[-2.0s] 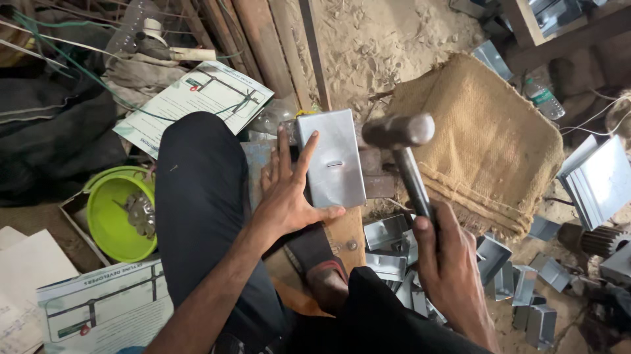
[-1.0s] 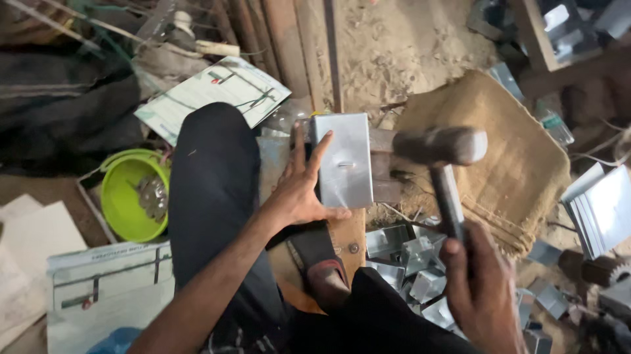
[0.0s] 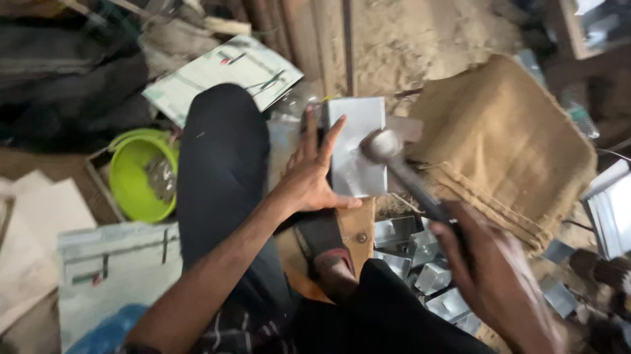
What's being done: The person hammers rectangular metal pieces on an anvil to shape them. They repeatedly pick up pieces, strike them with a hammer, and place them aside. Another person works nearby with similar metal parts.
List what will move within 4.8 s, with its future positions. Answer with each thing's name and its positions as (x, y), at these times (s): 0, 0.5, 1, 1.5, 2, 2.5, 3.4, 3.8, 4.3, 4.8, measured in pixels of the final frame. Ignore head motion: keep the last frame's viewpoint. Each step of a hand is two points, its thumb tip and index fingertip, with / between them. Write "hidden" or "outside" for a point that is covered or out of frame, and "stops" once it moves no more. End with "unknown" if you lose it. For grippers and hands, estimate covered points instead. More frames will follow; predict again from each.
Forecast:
rectangular sheet-metal box: (356, 148) (355, 149) (343, 160) (364, 149) (368, 147) (369, 145) (360, 143) (347, 163) (282, 148) (277, 109)
steel hammer: (396, 163) (415, 172) (432, 189) (404, 205) (436, 170) (423, 143) (415, 173) (376, 196) (376, 199) (375, 202)
left hand: (356, 207)/(342, 115) (355, 211)/(336, 121) (349, 170)/(314, 132) (352, 184)/(342, 122) (361, 172)/(344, 130) (359, 174)/(347, 125) (378, 141)/(360, 106) (328, 178)/(368, 172) (262, 140)/(284, 144) (273, 123)/(274, 100)
right hand: (432, 225)/(438, 217) (440, 233)/(427, 232) (437, 249)/(427, 239) (411, 260)/(416, 249) (451, 230)/(457, 205) (439, 205)/(447, 184) (412, 233)/(423, 211) (371, 244)/(397, 217) (366, 245)/(394, 221) (366, 245)/(393, 221)

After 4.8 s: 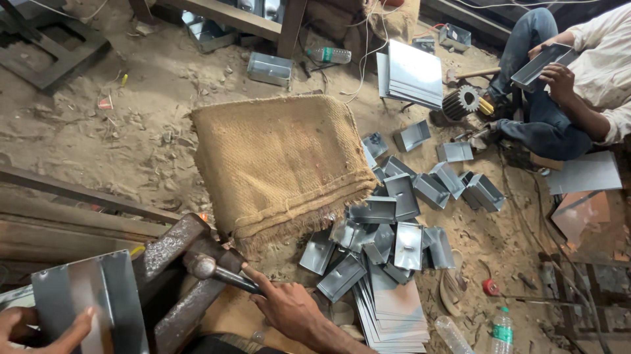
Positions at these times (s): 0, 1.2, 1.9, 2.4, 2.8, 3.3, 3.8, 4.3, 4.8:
rectangular sheet-metal box: (91, 305) (119, 296) (115, 291) (116, 291) (117, 290) (125, 285) (126, 285) (110, 297) (99, 308)
steel hammer: (219, 272) (219, 253) (208, 281) (175, 272) (148, 270) (178, 203) (160, 222) (166, 234) (163, 228)
left hand: (101, 317)/(80, 303) (102, 297)/(100, 275) (94, 287)/(62, 264) (96, 288)/(59, 267) (100, 288)/(63, 267) (106, 285)/(75, 262) (109, 282)/(78, 259) (77, 304)/(76, 288) (14, 346)/(60, 313)
right hand: (254, 302)/(248, 263) (249, 294)/(234, 249) (240, 303)/(216, 288) (225, 284)/(193, 265) (202, 283)/(164, 267) (211, 245)/(187, 211) (192, 255)/(158, 226) (203, 261)/(180, 227) (201, 256)/(172, 225)

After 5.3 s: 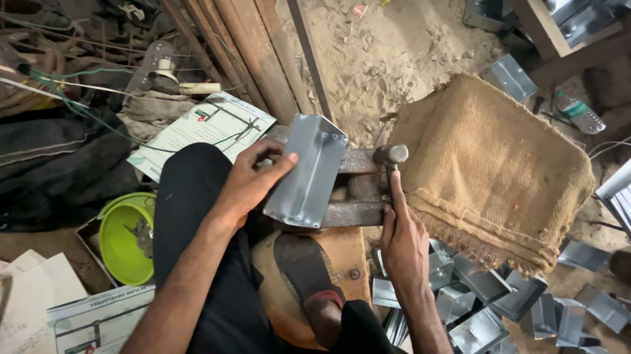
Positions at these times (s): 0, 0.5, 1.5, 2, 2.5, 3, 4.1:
rectangular sheet-metal box: (307, 171) (331, 185) stops
steel hammer: (390, 165) (385, 166) (420, 215) (394, 198) (386, 168) (405, 146) (397, 245)
left hand: (294, 159)/(290, 156) (337, 201)/(299, 151) (324, 224)/(306, 153) stops
right hand: (389, 209)/(400, 170) (384, 209)/(393, 169) (425, 275)/(431, 231) (420, 265)/(425, 217) (405, 234)/(409, 182) (415, 223)/(413, 166) (420, 303)/(410, 270)

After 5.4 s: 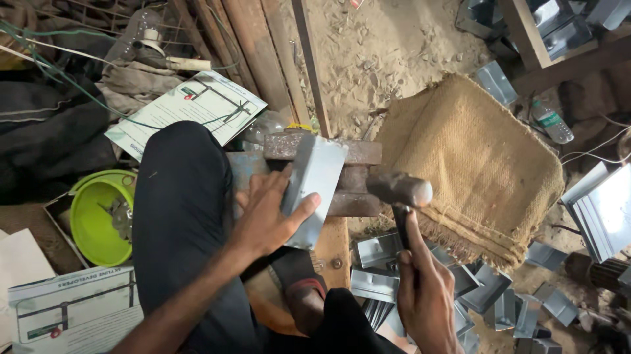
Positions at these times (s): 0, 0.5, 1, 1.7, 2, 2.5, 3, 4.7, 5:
rectangular sheet-metal box: (314, 191) (315, 187) (316, 188) (282, 167) (285, 170) (287, 167) (289, 169) hidden hidden
steel hammer: (400, 204) (417, 139) (375, 142) (383, 160) (383, 162) (383, 159) (378, 164) (389, 170) (391, 175)
left hand: (315, 202)/(295, 169) (314, 195)/(298, 157) (312, 194)/(299, 154) (236, 149)/(303, 149) (236, 152)/(303, 152) (276, 157)/(271, 137) (290, 176)/(290, 143) unknown
right hand: (407, 257)/(416, 214) (408, 195)/(428, 152) (375, 191)/(386, 148) (373, 207)/(389, 166) (372, 205)/(388, 167) (374, 201)/(391, 162) (366, 196)/(386, 174) (377, 218)/(394, 180) (378, 213)/(393, 182)

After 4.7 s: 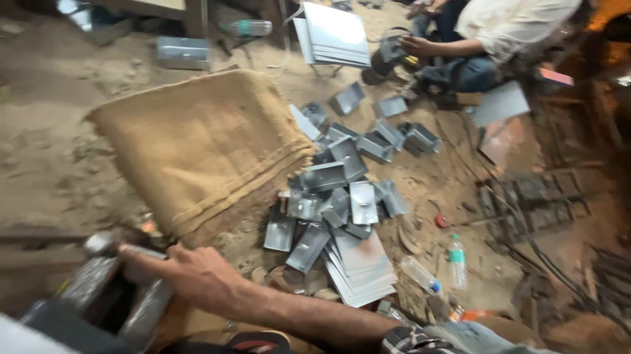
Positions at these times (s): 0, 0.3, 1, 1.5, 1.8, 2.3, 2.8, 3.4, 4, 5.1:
rectangular sheet-metal box: hidden hidden hidden (80, 330) (42, 351) (44, 344) (49, 345) (53, 338) (58, 337) outside
steel hammer: (113, 247) (123, 245) (124, 247) (112, 276) (131, 298) (151, 293) (92, 294) (68, 247) (58, 248) (79, 247)
right hand: (176, 273)/(127, 247) (169, 270)/(132, 247) (161, 280)/(128, 247) (166, 295)/(115, 274) (171, 312)/(136, 298) (177, 308)/(150, 308) (154, 295)/(115, 279) (111, 279)/(69, 252) (113, 269)/(62, 245) (128, 270)/(83, 241)

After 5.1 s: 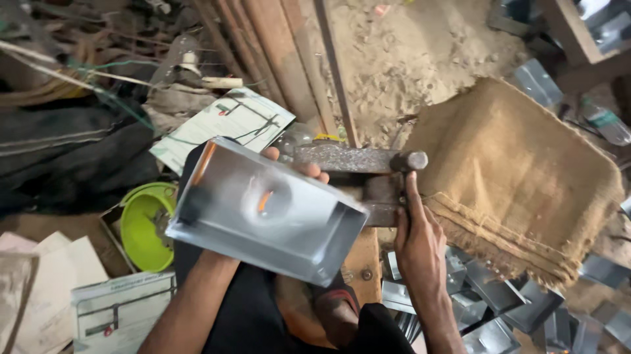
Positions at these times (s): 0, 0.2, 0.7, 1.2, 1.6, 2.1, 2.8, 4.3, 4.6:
rectangular sheet-metal box: (266, 211) (290, 189) (328, 193) (329, 188) (325, 187) (327, 191) (325, 190) (296, 177) (296, 171)
steel hammer: (407, 170) (407, 174) (397, 173) (397, 227) (376, 233) (386, 207) (395, 183) (400, 175) (398, 174)
left hand: (248, 176)/(275, 149) (301, 220)/(287, 146) (306, 200)/(327, 197) (316, 196)/(297, 160) (317, 191)/(302, 153) (318, 195)/(304, 155) (317, 194)/(306, 154) (255, 168)/(313, 159) (253, 169)/(301, 168)
right hand: (401, 210)/(414, 171) (400, 211)/(412, 173) (392, 211)/(403, 172) (400, 262)/(407, 229) (384, 279)/(382, 243) (389, 249)/(400, 212) (387, 223)/(398, 189) (396, 213)/(408, 177) (395, 212)/(405, 176)

